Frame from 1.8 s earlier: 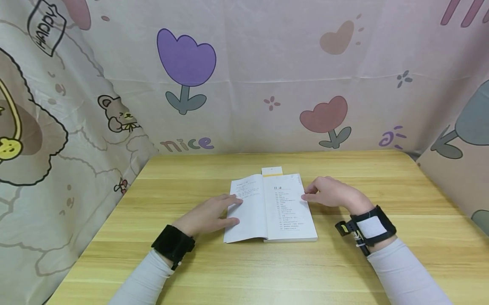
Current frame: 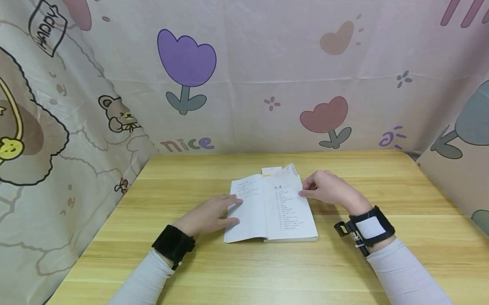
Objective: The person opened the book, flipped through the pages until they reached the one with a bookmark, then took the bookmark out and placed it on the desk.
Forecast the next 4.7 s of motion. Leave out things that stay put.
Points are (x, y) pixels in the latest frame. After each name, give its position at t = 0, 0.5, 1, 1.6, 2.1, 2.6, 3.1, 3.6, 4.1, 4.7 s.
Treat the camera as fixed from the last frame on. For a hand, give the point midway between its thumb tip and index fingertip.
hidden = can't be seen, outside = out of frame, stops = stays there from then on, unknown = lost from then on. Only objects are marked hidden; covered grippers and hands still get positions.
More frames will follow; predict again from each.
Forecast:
right hand: (299, 198) (300, 198) (300, 198) (296, 187) (294, 185) (296, 189) (297, 185) (297, 188) stops

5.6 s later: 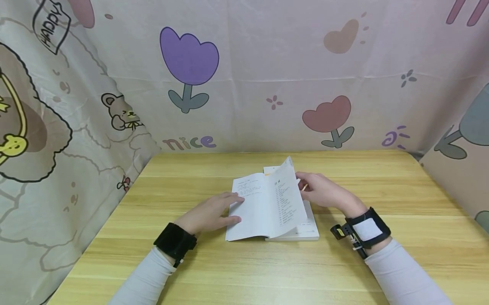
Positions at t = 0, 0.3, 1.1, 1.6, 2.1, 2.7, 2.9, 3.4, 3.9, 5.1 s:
right hand: (290, 192) (287, 192) (278, 195) (274, 201) (268, 203) (263, 206) (262, 208) (259, 210) (256, 215) (252, 221)

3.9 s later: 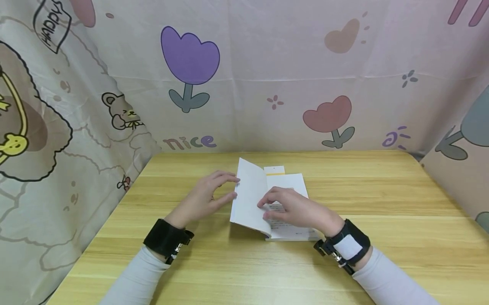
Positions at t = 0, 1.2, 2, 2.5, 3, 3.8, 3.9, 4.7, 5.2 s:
left hand: (232, 190) (234, 202) (237, 209) (239, 213) stops
right hand: (257, 215) (252, 221) (253, 223) (253, 223) (256, 222) (278, 211) (281, 210) (300, 199) (302, 200)

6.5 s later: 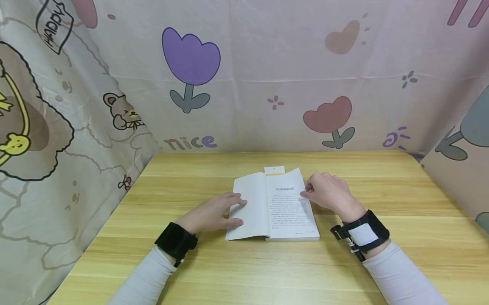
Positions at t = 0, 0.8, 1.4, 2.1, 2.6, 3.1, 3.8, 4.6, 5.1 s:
right hand: (302, 198) (301, 196) (302, 192) (300, 189) (296, 192) (292, 194) (289, 195) (278, 203) (270, 206)

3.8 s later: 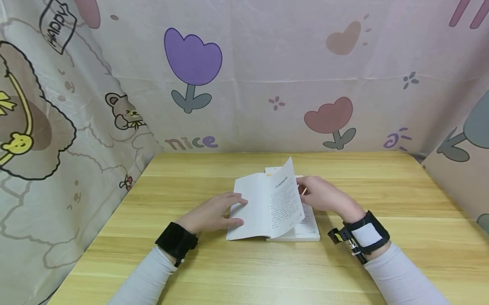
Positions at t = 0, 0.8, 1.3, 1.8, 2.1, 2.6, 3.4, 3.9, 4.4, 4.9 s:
left hand: (240, 216) (240, 215) (239, 214) (237, 211) (234, 203) (229, 187) (238, 203) (240, 209) (239, 214) (239, 214)
right hand: (290, 195) (279, 203) (271, 206) (264, 209) (262, 210) (262, 212) (259, 213) (259, 213) (259, 214) (268, 209)

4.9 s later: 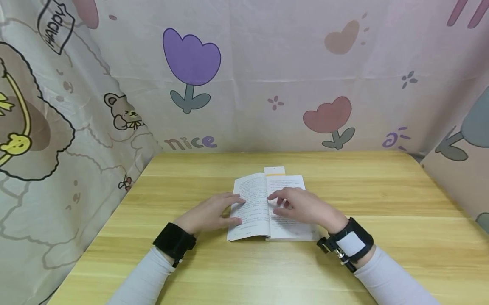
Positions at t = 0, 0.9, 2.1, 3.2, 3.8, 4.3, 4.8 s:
right hand: (267, 208) (304, 195) (305, 189) (295, 190) (283, 198) (274, 202) (267, 204)

